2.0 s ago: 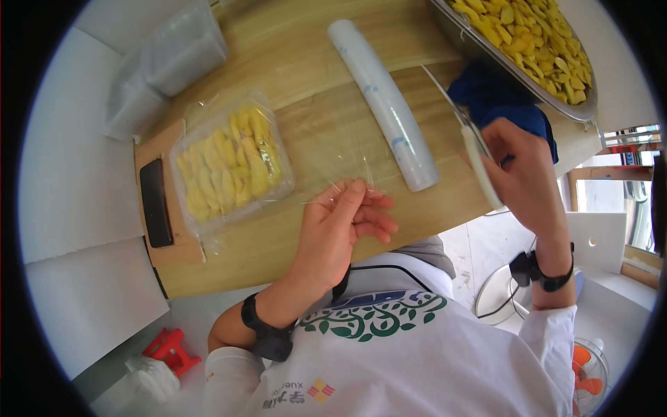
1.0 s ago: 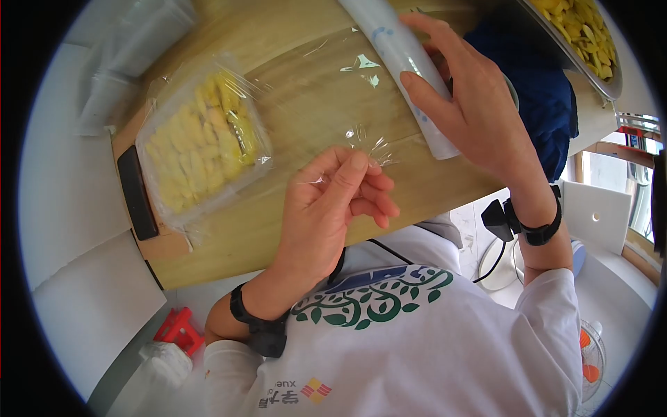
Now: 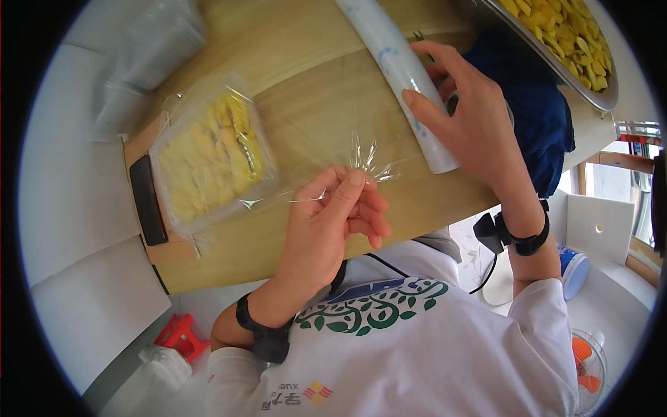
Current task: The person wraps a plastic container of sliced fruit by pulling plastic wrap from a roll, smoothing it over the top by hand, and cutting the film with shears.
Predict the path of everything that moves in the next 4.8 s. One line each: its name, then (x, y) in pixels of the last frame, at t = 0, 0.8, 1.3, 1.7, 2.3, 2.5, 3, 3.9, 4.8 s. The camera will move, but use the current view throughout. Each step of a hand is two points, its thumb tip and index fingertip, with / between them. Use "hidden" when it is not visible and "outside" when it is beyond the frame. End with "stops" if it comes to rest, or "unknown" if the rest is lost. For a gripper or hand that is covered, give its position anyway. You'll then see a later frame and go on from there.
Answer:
white-handled shears: (450, 102) (450, 102) (450, 102) (452, 100) (467, 163) (408, 190) (484, 169) (494, 177) (457, 201)
left hand: (358, 171)/(378, 185) (348, 183)/(355, 166) (353, 172)/(356, 154) (368, 161)/(378, 150) (375, 165)/(385, 159) (373, 164)/(379, 168) (377, 159)/(382, 163) (404, 105)/(441, 70) (386, 114)/(444, 65)
right hand: (415, 97)/(424, 52) (440, 103)/(447, 60) (488, 116)/(488, 93) (480, 125)/(484, 104) (495, 201)/(466, 162) (433, 223)/(419, 202) (490, 201)/(477, 188) (495, 204)/(485, 196) (468, 215)/(445, 228)

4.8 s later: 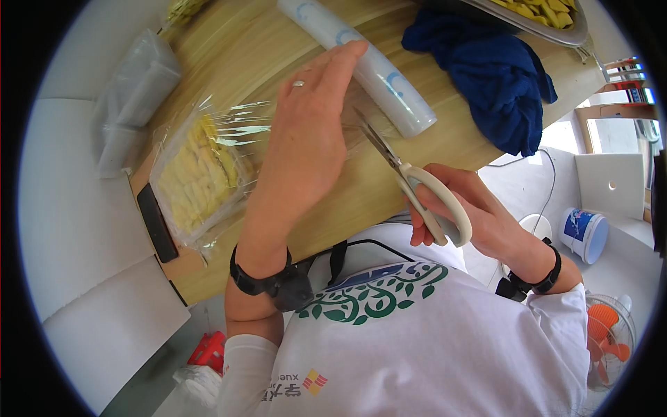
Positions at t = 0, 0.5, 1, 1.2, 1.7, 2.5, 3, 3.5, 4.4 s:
white-handled shears: (405, 172) (400, 159) (405, 163) (404, 163) (401, 166) (382, 141) (381, 140) (378, 138) (361, 125)
roll of plastic wrap: (364, 64) (365, 62) (366, 63) (366, 62) (367, 61) (365, 59) (365, 58) (363, 56) (356, 49)
left hand: (325, 106)/(368, 45) (324, 109)/(368, 46) (334, 107)/(368, 49) (335, 108)/(369, 49) (334, 108)/(371, 49) (329, 113)/(379, 46) (329, 111)/(379, 46) (329, 115)/(378, 46) (345, 117)/(369, 41)
right hand: (424, 185)/(413, 203) (412, 170)/(405, 189) (410, 181)/(420, 196) (410, 182)/(419, 197) (406, 180)/(405, 194) (386, 153)/(395, 184) (382, 155)/(394, 187) (382, 152)/(388, 180) (375, 134)/(374, 169)

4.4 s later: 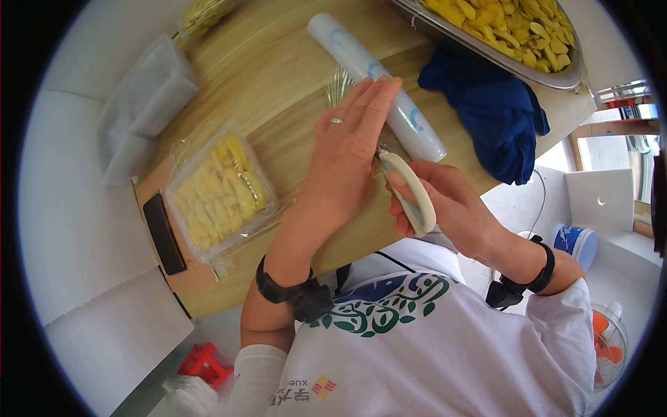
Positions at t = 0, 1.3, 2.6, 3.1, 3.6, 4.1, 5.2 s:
white-handled shears: (387, 160) (390, 157) (377, 143) (381, 142) (381, 138) (369, 125) (367, 115)
roll of plastic wrap: (380, 85) (379, 86) (368, 78) stops
left hand: (368, 149)/(400, 84) (370, 147)/(402, 83) (339, 145)/(342, 130) (338, 144)/(339, 128) (334, 141)/(337, 127) (333, 140)/(334, 124) (333, 125)/(334, 113)
right hand: (403, 171)/(396, 198) (399, 183)/(399, 188) (392, 148)/(389, 178) (389, 149)/(400, 180) (390, 145)/(395, 176) (385, 115)/(382, 162) (380, 108)/(387, 154)

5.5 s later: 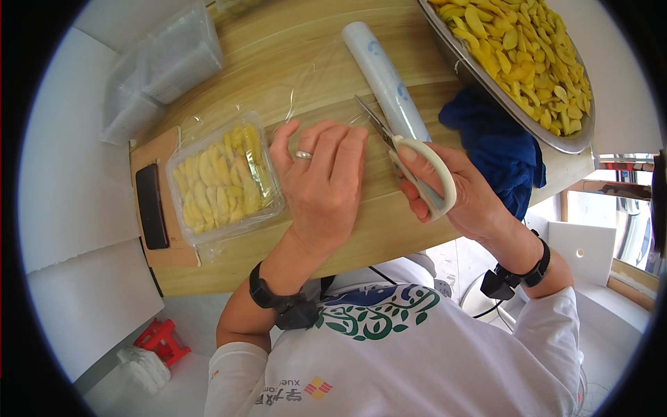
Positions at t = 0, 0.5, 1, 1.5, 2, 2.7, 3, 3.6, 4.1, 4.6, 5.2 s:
white-handled shears: (396, 144) (396, 145) (386, 131) (382, 122) (388, 122) (374, 104) (373, 101) (371, 96) (365, 86) (369, 89) (392, 130)
left hand: (359, 144)/(362, 133) (347, 135)/(349, 122) (349, 135)/(353, 125) (349, 135)/(353, 127) (349, 135)/(350, 126) (350, 136)/(351, 127) (351, 137)/(350, 127) (351, 139)/(351, 127) (351, 139)/(351, 127) (352, 141)/(350, 129) (357, 146)/(352, 134)
right hand: (410, 147)/(408, 182) (410, 144)/(410, 184) (404, 123)/(393, 165) (396, 116)/(392, 156) (397, 123)/(403, 161) (378, 94)/(386, 132) (381, 98)/(392, 129) (380, 90)/(391, 125) (374, 78)/(391, 110) (375, 88)/(388, 114) (398, 152)/(414, 154)

